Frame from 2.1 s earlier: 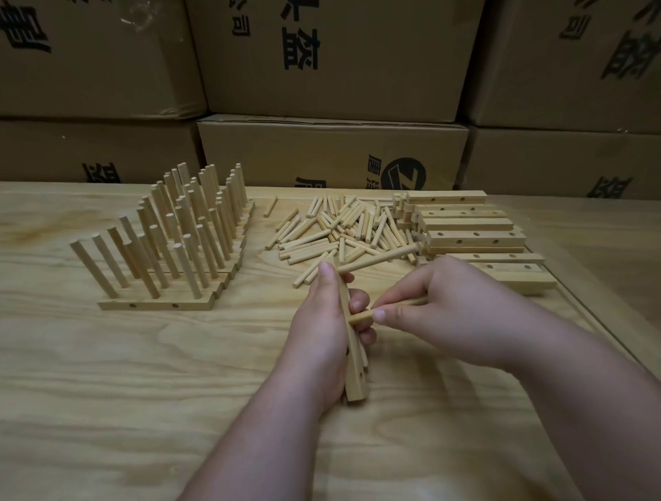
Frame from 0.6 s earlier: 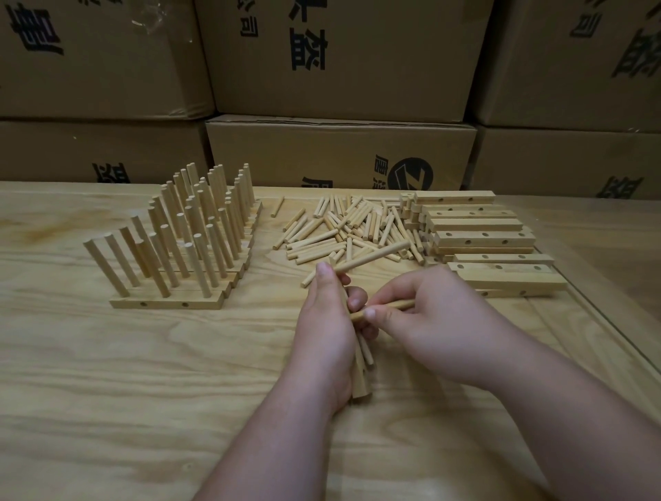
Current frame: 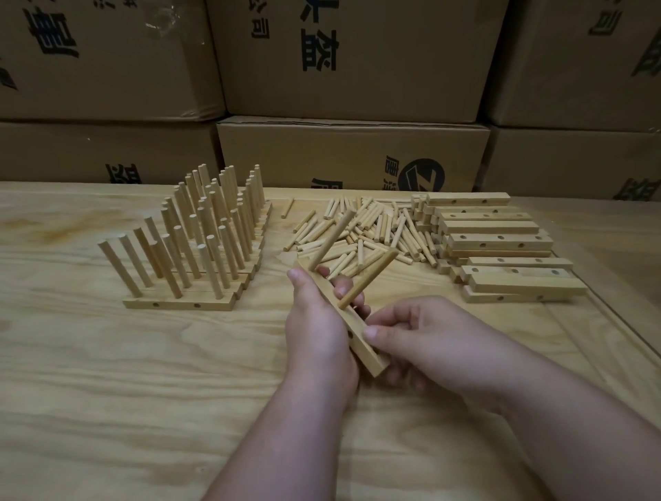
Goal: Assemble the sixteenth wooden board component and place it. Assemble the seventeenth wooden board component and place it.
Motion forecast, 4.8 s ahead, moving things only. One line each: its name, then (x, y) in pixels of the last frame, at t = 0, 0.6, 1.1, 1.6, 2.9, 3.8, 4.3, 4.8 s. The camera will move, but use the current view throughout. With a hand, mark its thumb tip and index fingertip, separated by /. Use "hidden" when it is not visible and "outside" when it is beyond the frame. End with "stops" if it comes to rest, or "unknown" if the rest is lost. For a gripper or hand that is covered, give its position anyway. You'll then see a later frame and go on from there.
wooden bar with holes and pegs: (342, 313) (333, 278) (322, 274) (339, 275) (283, 263) (168, 323) (167, 315) (168, 316)
darker wooden dowel: (369, 277) (361, 243) (358, 243) (386, 259) (317, 211) (161, 290) (159, 282) (157, 282)
pale wooden dowel: (383, 314) (387, 267) (387, 308) (396, 312) (373, 244) (210, 290) (207, 282) (204, 282)
left hand: (293, 263)/(340, 270) (312, 262)/(359, 268) (302, 256)/(337, 254) (326, 254)/(359, 263) (332, 264)/(372, 258) unknown
right hand: (361, 330)/(360, 339) (403, 295)/(395, 299) (410, 300)/(401, 303) (377, 311)/(376, 317) (337, 306)/(342, 296) (223, 303)/(218, 310) (216, 298)/(221, 307) (425, 266)/(428, 261)

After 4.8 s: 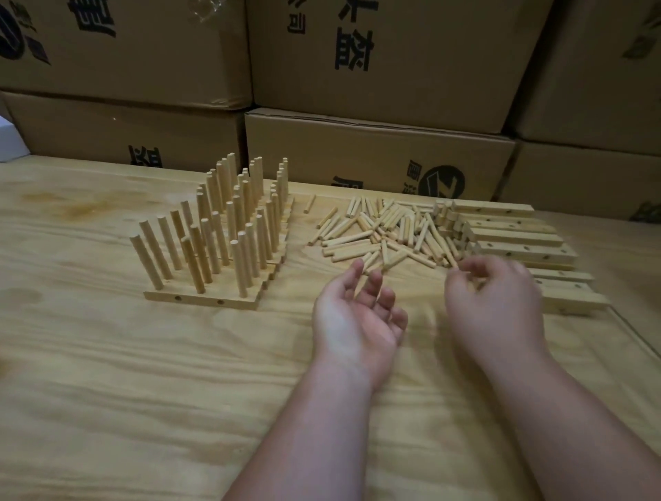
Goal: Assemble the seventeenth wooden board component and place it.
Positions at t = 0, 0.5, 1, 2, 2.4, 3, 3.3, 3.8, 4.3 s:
wooden bar with holes: (558, 294) (544, 289) (517, 299) (399, 276) (376, 274) (339, 298) stops
left hand: (364, 271)/(367, 263) (365, 273)/(369, 262) (363, 272)/(370, 263) (349, 254)/(353, 250) (339, 261)/(347, 255) (301, 267)/(321, 255) (302, 268)/(322, 255) (304, 269)/(325, 256) (305, 269)/(328, 257)
right hand: (457, 270)/(459, 266) (488, 296)/(524, 280) (491, 305)/(504, 289) (414, 296)/(424, 278) (413, 294)/(430, 283) (391, 253)/(376, 231) (390, 263)/(342, 247) (381, 266)/(359, 261) (381, 265)/(371, 259)

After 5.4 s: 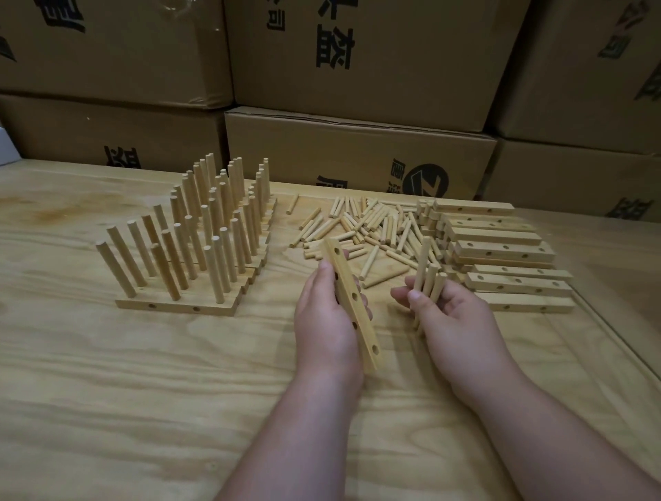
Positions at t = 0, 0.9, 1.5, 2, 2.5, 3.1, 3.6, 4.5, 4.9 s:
wooden bar with holes: (351, 303) (374, 319) (383, 332) (387, 333) (366, 309) (364, 300) (368, 304) stops
pale wooden dowel: (420, 272) (417, 270) (427, 274) (427, 278) (396, 239) (399, 235) (409, 243) (411, 252) (411, 250)
pale wooden dowel: (429, 284) (458, 268) (451, 271) (450, 272) (457, 245) (401, 299) (412, 300) (408, 304) (414, 298)
pale wooden dowel: (437, 289) (467, 276) (460, 273) (457, 276) (477, 247) (448, 285) (441, 283) (431, 296) (445, 287)
left hand: (324, 262)/(353, 251) (365, 267)/(389, 272) (384, 258)/(403, 283) (392, 264)/(416, 278) (360, 272)/(385, 261) (352, 262)/(378, 259) (360, 261)/(389, 275) stops
right hand: (411, 291)/(403, 284) (417, 277)/(416, 271) (415, 276)/(414, 279) (414, 269)/(417, 287) (443, 246)/(445, 228) (397, 298)/(399, 301) (399, 305)/(400, 294) (396, 301)/(390, 307) (399, 305)/(401, 295)

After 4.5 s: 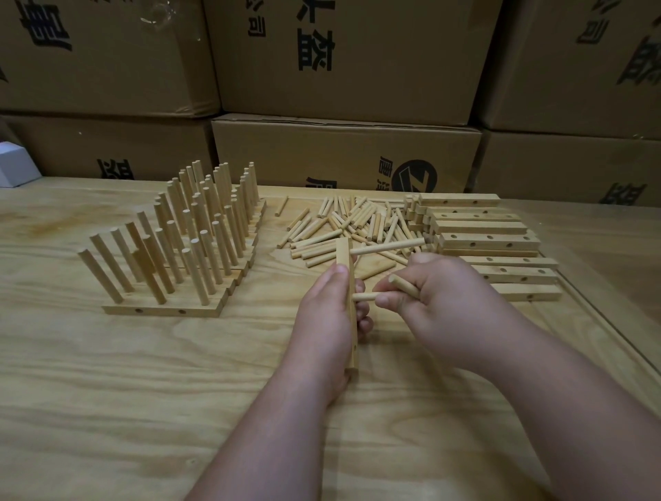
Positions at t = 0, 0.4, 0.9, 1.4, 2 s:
wooden bar with holes: (349, 305) (349, 303) (347, 303) (339, 299) (320, 296)
pale wooden dowel: (388, 246) (387, 244) (383, 245) (346, 228) (312, 228)
pale wooden dowel: (384, 296) (390, 290) (384, 292) (365, 262) (335, 257)
pale wooden dowel: (407, 287) (419, 278) (421, 287) (430, 266) (374, 297)
left hand: (341, 264)/(367, 271) (336, 262)/(365, 272) (337, 264)/(362, 274) (318, 262)/(350, 259) (296, 266)/(322, 262)
right hand: (372, 294)/(367, 301) (375, 298)/(377, 288) (386, 285)/(399, 300) (388, 259)/(382, 243) (357, 307)/(351, 305)

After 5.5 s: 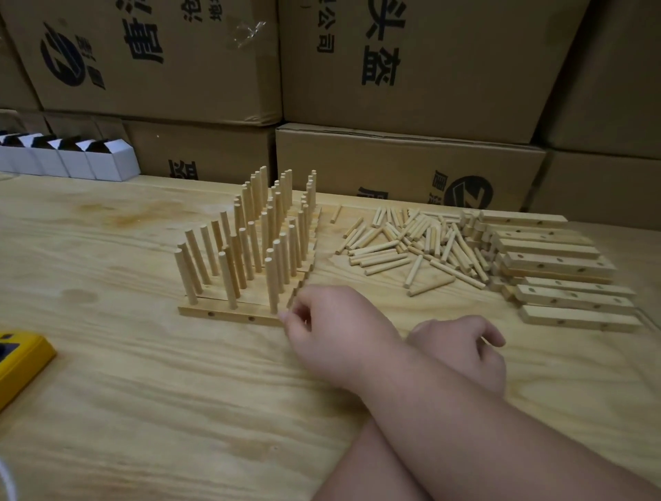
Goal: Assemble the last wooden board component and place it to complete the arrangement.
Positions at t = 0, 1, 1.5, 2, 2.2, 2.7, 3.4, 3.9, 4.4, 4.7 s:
wooden bar with holes: (579, 319) (579, 319) (561, 317) (463, 311) (455, 282) (387, 297) stops
small bunch of wooden dowels: hidden hidden hidden hidden hidden (428, 281) (418, 280) (418, 282) (409, 284) (411, 289)
right hand: (281, 311)/(294, 330) (460, 294)/(454, 322) (471, 303)/(471, 300) (470, 317)/(459, 296) (457, 296)/(458, 284) (444, 297)/(447, 269) (418, 288)/(412, 270) (421, 287)/(416, 264) (412, 290)/(401, 277) (404, 288)/(412, 288)

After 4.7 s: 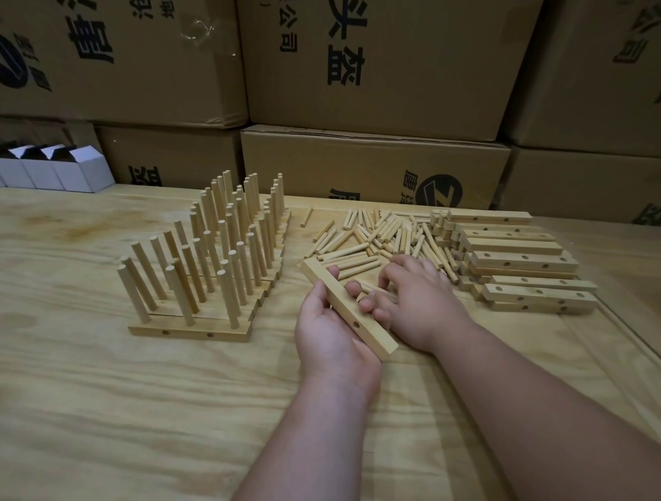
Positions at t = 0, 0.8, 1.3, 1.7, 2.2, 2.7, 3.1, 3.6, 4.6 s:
wooden bar with holes: (350, 308) (352, 308) (369, 311) (374, 312) (391, 323) (391, 325) (345, 337) (364, 345) (362, 354)
small bunch of wooden dowels: (380, 293) (419, 322) (416, 327) (415, 326) (440, 290) (457, 285) (456, 292) (449, 299) (462, 302)
left hand: (328, 275)/(340, 266) (329, 277)/(340, 268) (347, 277)/(365, 267) (357, 275)/(366, 280) (350, 285)/(372, 270) (374, 270)/(403, 270) (349, 270)/(356, 290) (359, 265)/(375, 289) (373, 274)/(387, 290)
right hand: (374, 293)/(382, 291) (408, 328)/(421, 283) (415, 336)/(406, 306) (429, 337)/(415, 324) (432, 295)/(427, 284) (440, 290)/(427, 290) (426, 295)/(426, 292) (419, 301)/(420, 302) (441, 289)/(428, 318)

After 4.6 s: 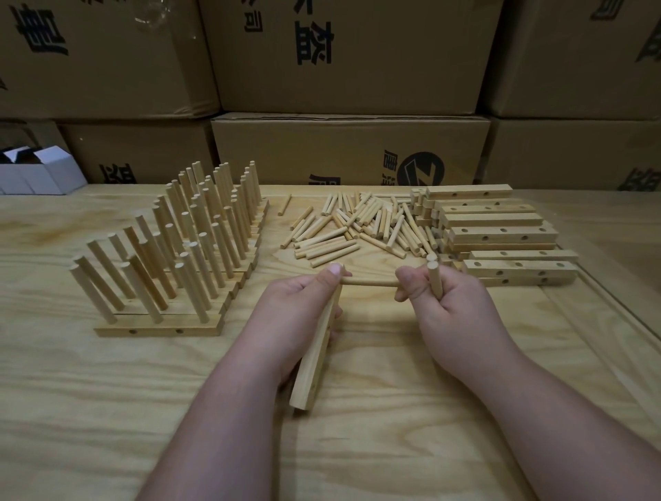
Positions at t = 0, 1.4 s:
small bunch of wooden dowels: (430, 279) (417, 289)
left hand: (339, 256)/(356, 272) (341, 260)/(351, 288)
right hand: (407, 267)/(400, 298) (392, 287)/(410, 316)

